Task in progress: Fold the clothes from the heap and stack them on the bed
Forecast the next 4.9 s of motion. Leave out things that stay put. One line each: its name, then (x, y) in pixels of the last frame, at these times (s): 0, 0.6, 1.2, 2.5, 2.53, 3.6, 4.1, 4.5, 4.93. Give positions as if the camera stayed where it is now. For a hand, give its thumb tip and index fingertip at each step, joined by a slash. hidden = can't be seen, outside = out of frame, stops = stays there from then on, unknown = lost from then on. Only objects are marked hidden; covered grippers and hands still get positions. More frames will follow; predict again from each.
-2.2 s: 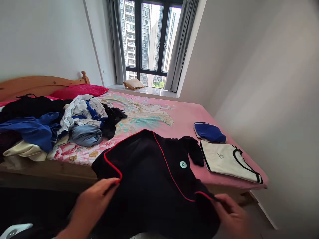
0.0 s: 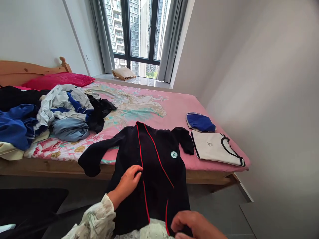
black cardigan with red trim: (152, 176) (148, 168) (146, 158) (147, 157) (147, 156) (146, 156) (146, 157) stops
left hand: (141, 172)/(144, 170) (134, 151)/(140, 147) (137, 130)/(139, 130) (143, 152)/(140, 141) (143, 153)/(140, 141) (145, 153)/(139, 141) (143, 154)/(140, 140) (144, 150)/(140, 139) (141, 147)/(140, 139)

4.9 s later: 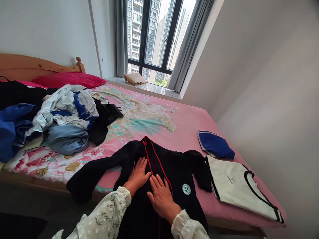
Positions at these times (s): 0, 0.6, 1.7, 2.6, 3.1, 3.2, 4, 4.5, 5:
black cardigan with red trim: (155, 189) (154, 187) (152, 184) (154, 187) (153, 187) (153, 187) (157, 202) (158, 212) (159, 206)
left hand: (148, 171)/(147, 159) (147, 171)/(147, 160) (144, 169)/(145, 160) (145, 170)/(146, 160) (146, 170)/(146, 160) (147, 171)/(146, 160) (149, 181)/(147, 170) outside/(156, 237) (152, 238)/(159, 231)
right hand: (149, 189)/(149, 177) (144, 196)/(149, 180) (143, 170)/(147, 161) (146, 190)/(153, 176) (142, 186)/(150, 171) (145, 188)/(151, 174) outside outside outside

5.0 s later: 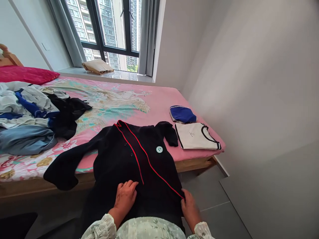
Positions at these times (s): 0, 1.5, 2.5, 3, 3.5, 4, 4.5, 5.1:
black cardigan with red trim: (137, 169) (133, 172) (132, 173) (132, 174) (132, 173) (131, 173) (129, 170) (128, 170)
left hand: (133, 189)/(139, 184) (138, 190)/(138, 192) (138, 193)/(134, 193) (140, 190)/(132, 193) (137, 193)/(132, 193) (133, 198)/(138, 193) (132, 198)/(137, 195) (135, 203)/(140, 197)
right hand: (184, 198)/(181, 191) (142, 185)/(142, 187) (142, 193)/(141, 194) (142, 196)/(139, 197) (141, 193)/(140, 195) (139, 196)/(139, 198) (144, 144)/(145, 144) (135, 128)/(136, 127)

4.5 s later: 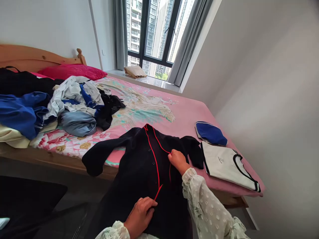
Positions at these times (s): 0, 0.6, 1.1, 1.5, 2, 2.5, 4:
left hand: (151, 208)/(156, 207) (152, 214)/(158, 210) (152, 213)/(159, 211) (155, 199)/(159, 198) (153, 182)/(157, 183) (156, 181)/(157, 182) (154, 183)/(153, 180)
right hand: (170, 154)/(171, 154) (166, 135)/(165, 134) (155, 190)/(160, 186) (163, 189)/(160, 191) (162, 185)/(160, 188) (165, 185)/(161, 186) (157, 187)/(157, 189)

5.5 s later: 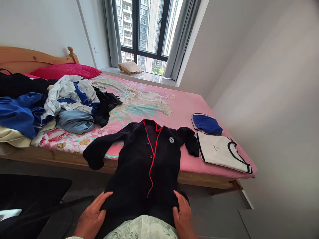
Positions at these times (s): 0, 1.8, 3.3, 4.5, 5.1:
left hand: (104, 209)/(112, 193) (147, 197)/(148, 195) (142, 171)/(145, 171) (146, 167)/(147, 169) (144, 168)/(143, 169)
right hand: (176, 206)/(174, 191) (162, 213)/(155, 213) (150, 170)/(149, 170) (153, 166)/(150, 168) (151, 169)/(150, 171)

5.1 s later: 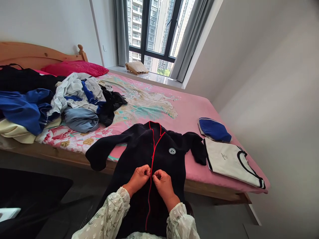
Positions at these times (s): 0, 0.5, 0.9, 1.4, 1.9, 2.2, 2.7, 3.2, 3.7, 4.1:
left hand: (148, 174)/(147, 176) (150, 174)/(149, 173) (150, 174)/(150, 173) (151, 175)/(151, 175) (147, 159)/(150, 160) (149, 157)/(151, 155) (149, 159)/(152, 157) (152, 157)/(151, 157) stops
right hand: (156, 176)/(154, 178) (155, 177)/(154, 179) (155, 175)/(155, 177) (156, 158)/(154, 159) (152, 159)/(158, 159) (155, 159)/(157, 158) (157, 158)/(155, 159) (156, 158)/(154, 158) (154, 160)/(153, 161) (154, 161)/(153, 161)

